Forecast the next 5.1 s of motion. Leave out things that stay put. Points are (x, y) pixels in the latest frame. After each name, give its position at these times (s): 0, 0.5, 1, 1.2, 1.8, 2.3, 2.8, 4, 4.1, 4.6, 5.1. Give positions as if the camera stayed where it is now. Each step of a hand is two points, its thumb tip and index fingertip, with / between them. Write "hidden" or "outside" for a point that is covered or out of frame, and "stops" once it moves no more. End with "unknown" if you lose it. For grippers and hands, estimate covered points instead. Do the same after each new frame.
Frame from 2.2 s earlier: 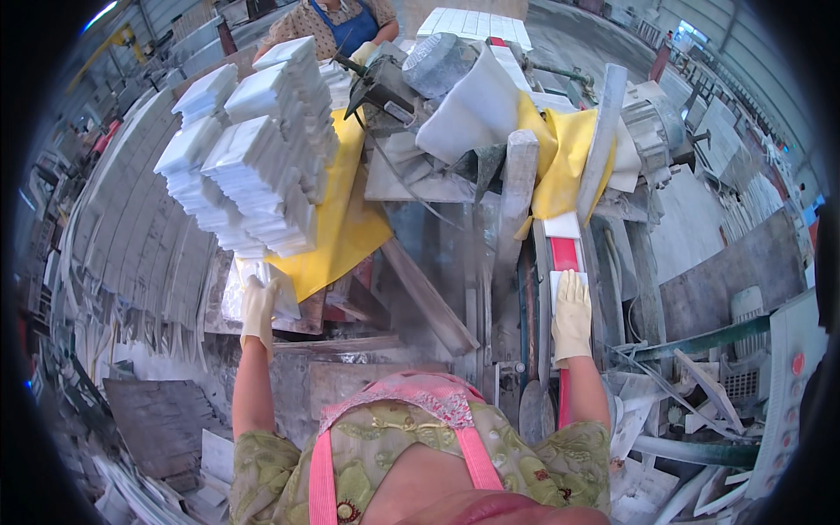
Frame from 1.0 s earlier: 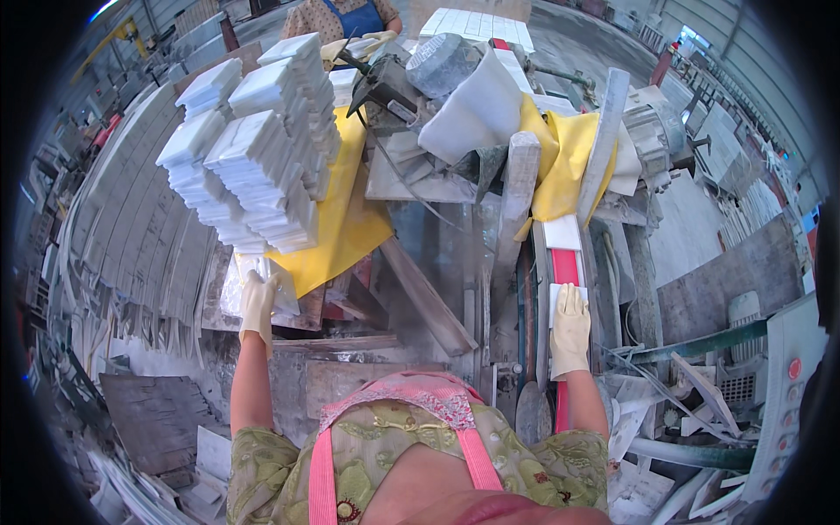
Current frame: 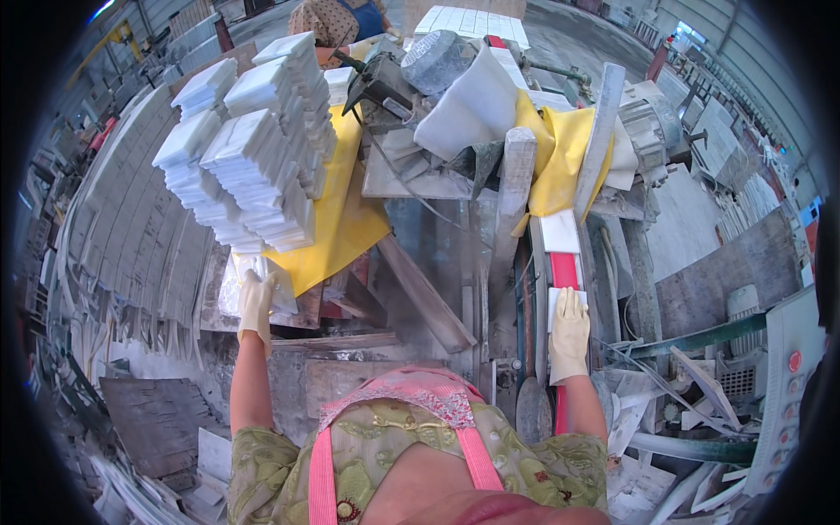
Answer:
white square marble tile: (567, 308) (568, 313) (567, 319) (567, 320) (568, 327) (567, 331) (405, 268) (288, 274) (287, 273) (285, 280) (287, 285)
right hand: (561, 321)/(566, 289) (561, 324)/(567, 293) (562, 329)/(567, 298) (563, 330)/(567, 300) (563, 339)/(568, 306) (563, 336)/(575, 306) (413, 265)/(411, 259) (280, 286)/(292, 259) (278, 287)/(293, 257) (275, 299)/(289, 262) (275, 303)/(293, 265)

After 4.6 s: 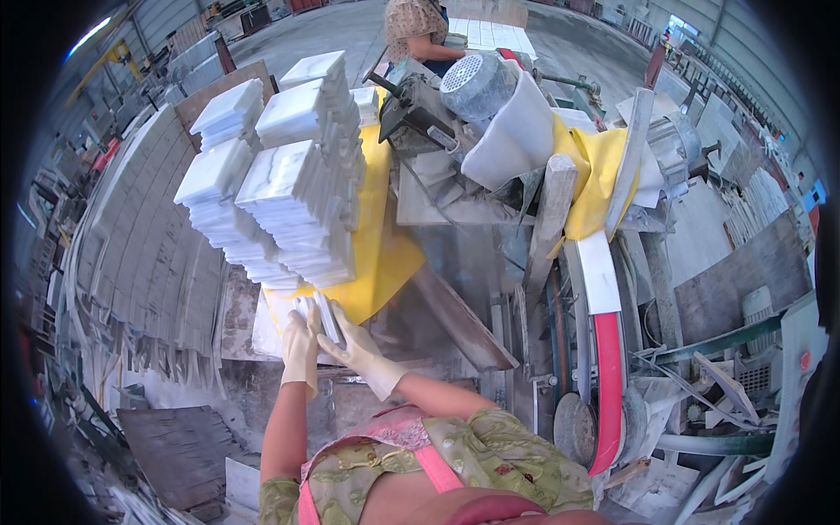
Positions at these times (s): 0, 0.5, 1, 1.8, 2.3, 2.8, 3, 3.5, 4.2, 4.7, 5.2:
left hand: (312, 307)/(307, 318) (313, 307)/(306, 317) (320, 307)/(301, 318) (327, 320)/(295, 315) (325, 316)/(298, 315) (329, 314)/(298, 314) (329, 313)/(299, 315) (327, 310)/(302, 313) stops
right hand: (319, 338)/(330, 298) (319, 343)/(333, 300) (327, 355)/(339, 303) (324, 309)/(320, 289) (308, 310)/(311, 293) (311, 309)/(312, 294) (312, 309)/(313, 301) (334, 302)/(324, 297) (345, 362)/(331, 291) (340, 367)/(336, 293) (336, 364)/(334, 292)

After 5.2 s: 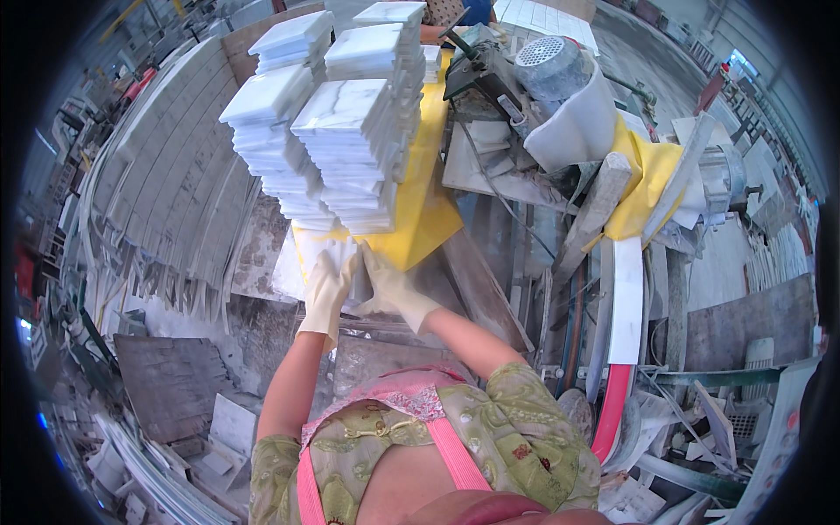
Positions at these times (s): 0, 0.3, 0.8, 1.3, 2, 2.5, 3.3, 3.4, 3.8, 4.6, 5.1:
white square marble tile: (357, 276) (357, 278) (356, 277) (355, 280) (344, 273) (377, 251) (353, 269) (351, 270) (350, 276) (375, 278) (347, 281)
bunch of white marble tiles: (336, 260) (336, 259) (335, 260) (341, 260) (333, 258) (345, 266) (337, 271) (335, 271) (335, 271) (347, 265) (303, 253)
left hand: (353, 256)/(327, 255) (352, 258)/(329, 258) (352, 257)/(329, 255) (354, 252)/(336, 253) (345, 251)/(340, 251) (350, 252)/(337, 250) (350, 252)/(342, 253) (349, 252)/(341, 257) (346, 254)/(338, 251) (359, 264)/(330, 255) (308, 250)/(287, 247)
right hand: (356, 315)/(367, 241) (355, 314)/(368, 247) (365, 311)/(369, 247) (347, 308)/(365, 232) (339, 304)/(358, 231) (366, 279)/(391, 205) (353, 291)/(359, 219) (351, 290)/(355, 216) (344, 283)/(349, 207) (397, 290)/(385, 237) (362, 295)/(350, 250)

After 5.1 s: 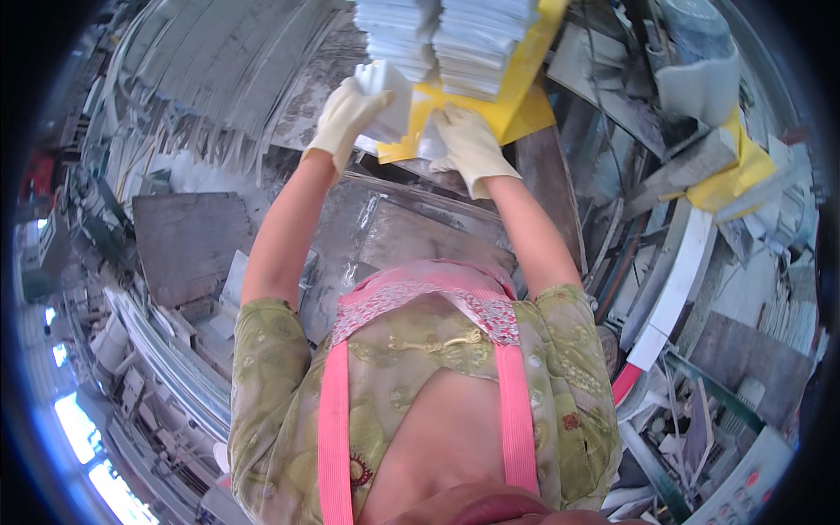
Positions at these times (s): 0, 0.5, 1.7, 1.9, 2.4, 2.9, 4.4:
bunch of white marble tiles: (383, 100) (390, 102) (392, 110) (394, 106) (399, 121) stops
few white marble tiles: hidden hidden (418, 99) (423, 90) (458, 83) (460, 83) outside
left hand: (393, 97)/(362, 92) (397, 97)/(377, 91) (398, 97)/(393, 86) (399, 97)/(384, 82) (424, 126)/(427, 96) (420, 67)/(461, 78) outside/(468, 6)
right hand: (437, 160)/(436, 110) (399, 147)/(407, 71) (403, 134)/(424, 60) (407, 129)/(432, 52) (443, 105)/(478, 48) (439, 110)/(482, 39) (542, 12)/outside

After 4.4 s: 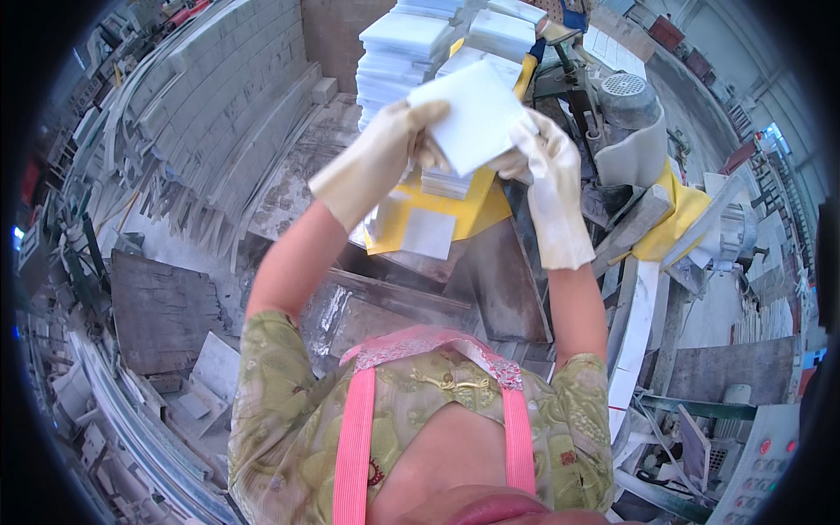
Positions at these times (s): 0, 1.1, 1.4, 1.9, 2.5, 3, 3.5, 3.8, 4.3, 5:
bunch of white marble tiles: (385, 220) (385, 220) (385, 220) (374, 205) (376, 203) (377, 210) (377, 210) (381, 209) (379, 199) (383, 198)
few white marble tiles: (470, 117) (487, 70) stops
pair of white marble tiles: hidden (620, 432) (618, 433) (616, 411) (636, 401) (457, 229) (404, 200) (397, 207) (394, 203) (397, 194)
left hand: (445, 104)/(457, 121) (410, 33)/(407, 68) (402, 132)/(401, 161) (363, 209)/(360, 206) (392, 198)/(370, 192) (388, 189)/(380, 201) (390, 189)/(382, 201) (388, 205)/(371, 176) (379, 224)/(383, 193) (390, 212)/(379, 177)
right hand: (511, 127)/(509, 113) (581, 429)/(627, 426) (582, 432)/(619, 426) (588, 417)/(629, 398) (634, 406)/(644, 399) (464, 232)/(465, 219) (396, 207)/(404, 197) (401, 206)/(406, 176) (395, 208)/(398, 182) (389, 194)/(381, 185)

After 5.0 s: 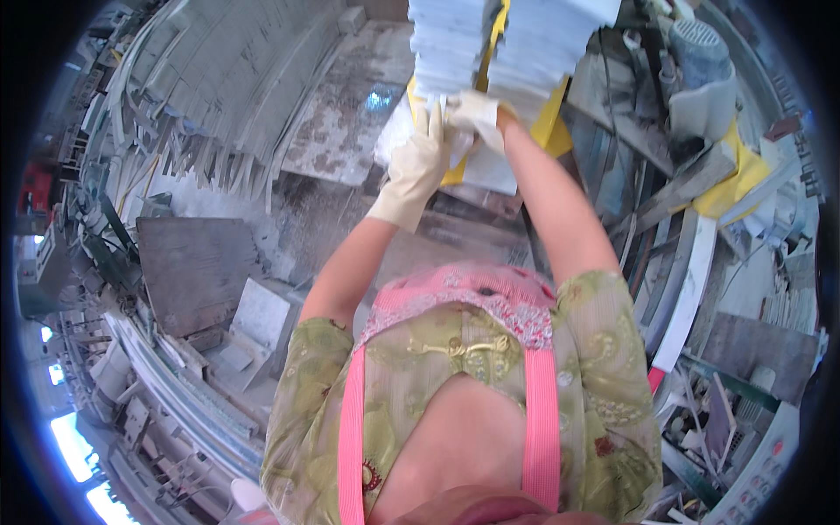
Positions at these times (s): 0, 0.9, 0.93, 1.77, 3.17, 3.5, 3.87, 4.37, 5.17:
bunch of white marble tiles: (437, 125) (446, 148) (446, 149) (429, 131) (422, 129) (420, 128) (417, 124) stops
left hand: (447, 140)/(433, 102) (452, 112)/(438, 124) (454, 111)/(436, 123) (454, 131)/(420, 120) (447, 131)/(415, 120) (444, 133)/(410, 122) (443, 132)/(407, 121) stops
right hand: (444, 121)/(433, 111) (460, 136)/(471, 104) (460, 140)/(469, 109) (647, 159)/(624, 124) (677, 261)/(676, 251) (647, 394)/(647, 403) (642, 376)/(645, 394) (623, 387)/(659, 381) (641, 366)/(666, 364)

